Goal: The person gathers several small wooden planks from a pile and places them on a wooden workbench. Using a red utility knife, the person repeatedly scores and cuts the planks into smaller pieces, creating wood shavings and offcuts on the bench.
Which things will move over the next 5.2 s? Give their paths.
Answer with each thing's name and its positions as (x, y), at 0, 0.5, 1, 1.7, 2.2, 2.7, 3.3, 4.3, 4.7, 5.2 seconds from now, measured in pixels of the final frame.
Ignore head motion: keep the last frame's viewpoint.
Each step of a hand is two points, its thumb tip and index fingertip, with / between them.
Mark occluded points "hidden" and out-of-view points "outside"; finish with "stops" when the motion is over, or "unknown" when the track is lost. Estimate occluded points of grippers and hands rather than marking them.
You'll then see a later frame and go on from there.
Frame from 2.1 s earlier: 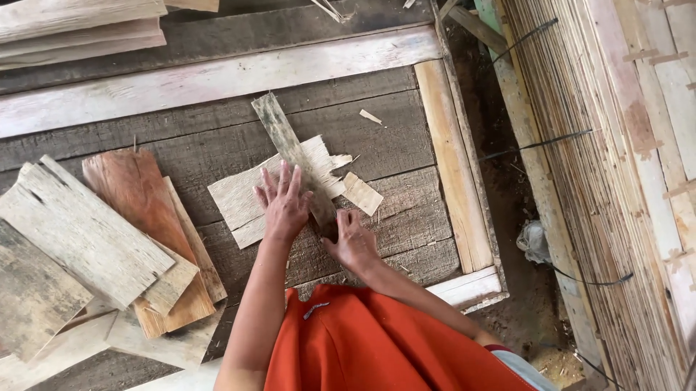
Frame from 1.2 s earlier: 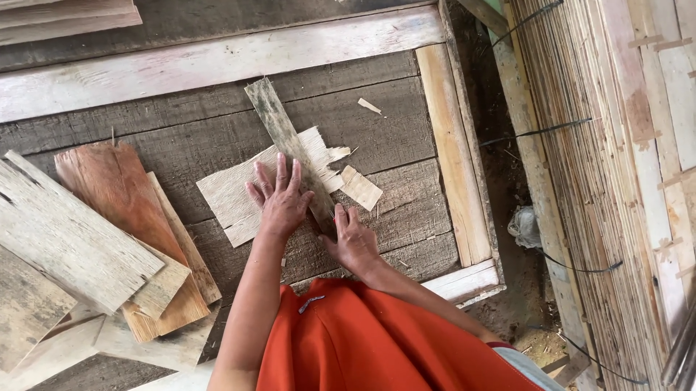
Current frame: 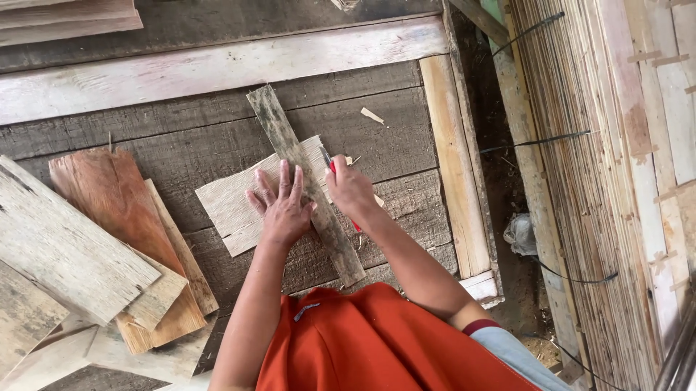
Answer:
red utility knife: (341, 188) (346, 167) (349, 166) (343, 161) (344, 164) (341, 163) (362, 164) (309, 158) (306, 160) (325, 191)
small narrow veneer offcut: (345, 161) (336, 164) (336, 166) (336, 168) (335, 167) (333, 165) (360, 151) stops
right hand: (327, 175)/(331, 173) (338, 177)/(343, 165) (345, 172)/(351, 165) (344, 172)/(343, 161) (341, 175)/(344, 170) (339, 171)/(341, 165) (357, 181)/(360, 169) (302, 165)/(309, 164) (300, 172)/(307, 171) (321, 200)/(323, 199)

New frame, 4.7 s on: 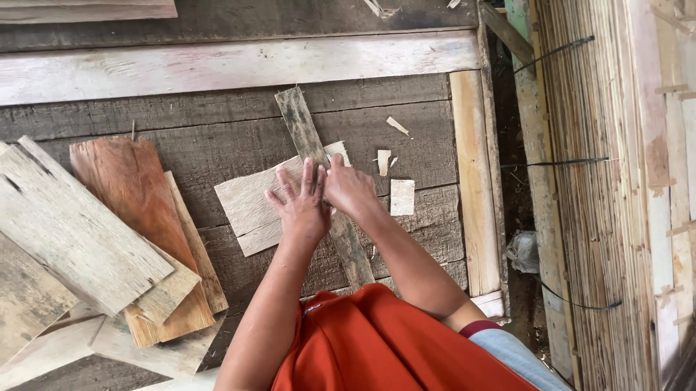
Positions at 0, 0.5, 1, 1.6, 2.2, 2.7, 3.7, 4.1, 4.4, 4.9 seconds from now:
red utility knife: (332, 165) (347, 198) (359, 221) (349, 176) (350, 191) (347, 197) (351, 180) (344, 181) (351, 198) (348, 201)
right hand: (325, 177)/(331, 176) (342, 207)/(344, 206) (355, 233)/(358, 228) (343, 179)/(350, 176) (329, 175)/(336, 172) (343, 206)/(346, 208) (346, 186)/(352, 185) (329, 165)/(338, 162) (331, 182)/(338, 181) (344, 212)/(348, 211)

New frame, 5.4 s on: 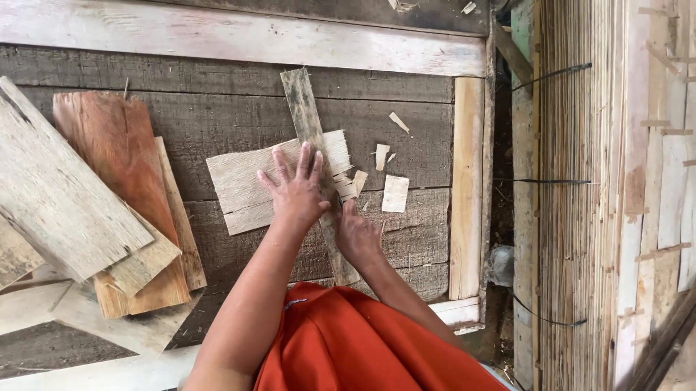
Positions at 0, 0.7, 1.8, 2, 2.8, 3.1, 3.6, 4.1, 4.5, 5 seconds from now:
long weathered wooden strip: (321, 178) (321, 177) (319, 178) (320, 179) (334, 174) (335, 170) (372, 158) (281, 116) (328, 143) (295, 159)
red utility knife: hidden hidden hidden hidden (353, 207) (354, 207) (384, 211) (332, 155) (359, 211) (332, 205)
pale wood veneer sheet: (281, 182) (281, 183) (279, 184) (279, 183) (271, 184) (271, 182) (286, 182) (274, 169) stops
left hand: (327, 207)/(318, 158) (329, 209)/(318, 157) (322, 207)/(318, 159) (325, 207)/(318, 159) (291, 191)/(281, 169) (253, 203)/(225, 176) (323, 221)/(312, 178) (289, 214)/(298, 192) (293, 204)/(275, 174) (286, 181)/(271, 150)
right hand: (340, 222)/(345, 218) (344, 231)/(349, 232) (335, 202)/(338, 207) (341, 226)/(347, 224) (347, 209)/(353, 209) (330, 213)/(354, 197) (358, 211)/(389, 190) (320, 181)/(331, 148) (328, 214)/(354, 199) (316, 226)/(337, 202)

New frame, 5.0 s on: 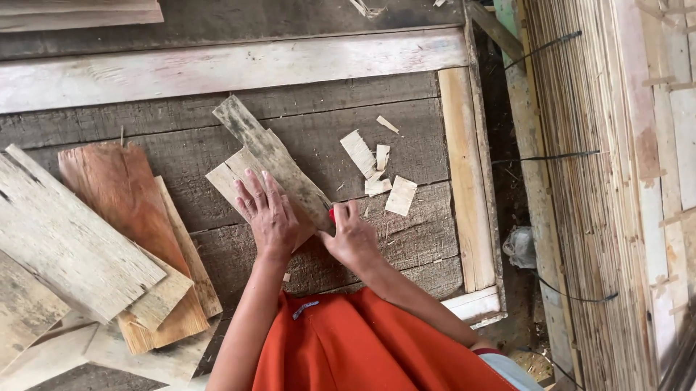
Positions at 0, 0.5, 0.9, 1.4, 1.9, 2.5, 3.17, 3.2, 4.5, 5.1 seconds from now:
long weathered wooden strip: (290, 177) (289, 173) (287, 169) (287, 167) (287, 167) (287, 167) (287, 169) (287, 169) (298, 186) (300, 188)
red utility knife: (333, 216) (330, 219) (337, 225) (342, 228) (343, 228) (342, 228) (342, 225) (342, 225) (281, 140) (290, 151)
left hand: (285, 199)/(266, 172) (292, 192)/(273, 167) (299, 192)/(273, 165) (299, 192)/(274, 166) (300, 192)/(274, 166) (301, 191)/(275, 165) (301, 192)/(275, 166) (301, 192)/(275, 166) (297, 193)/(276, 159) (297, 195)/(277, 158)
right hand: (319, 239)/(337, 213) (322, 236)/(335, 209) (329, 243)/(339, 213) (329, 245)/(341, 216) (329, 246)/(341, 216) (329, 245)/(340, 217) (331, 243)/(341, 214) (331, 243)/(341, 214) (279, 151)/(285, 146) (291, 165)/(296, 163)

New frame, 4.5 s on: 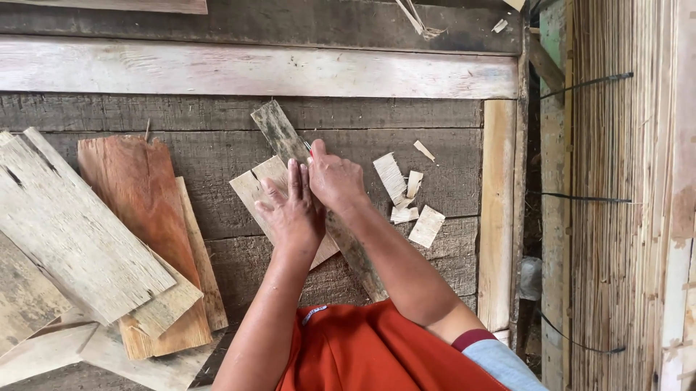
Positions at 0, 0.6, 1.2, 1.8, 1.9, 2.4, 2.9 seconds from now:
long weathered wooden strip: (322, 202) (324, 205) (324, 199) (322, 199) (322, 199) (324, 200) (331, 189)
red utility knife: (312, 154) (320, 167) (362, 218) (354, 220) (358, 227) (372, 245) (385, 247)
left hand: (320, 210)/(303, 171) (320, 211)/(304, 171) (322, 206)/(304, 168) (333, 216)/(302, 167) (334, 216)/(302, 167) (337, 218)/(304, 166) (309, 210)/(288, 180)
right hand: (309, 166)/(315, 160) (320, 182)/(325, 180) (363, 232)/(367, 232) (356, 236)/(359, 234) (361, 242)/(364, 241) (376, 262)/(378, 260) (370, 263)/(391, 242)

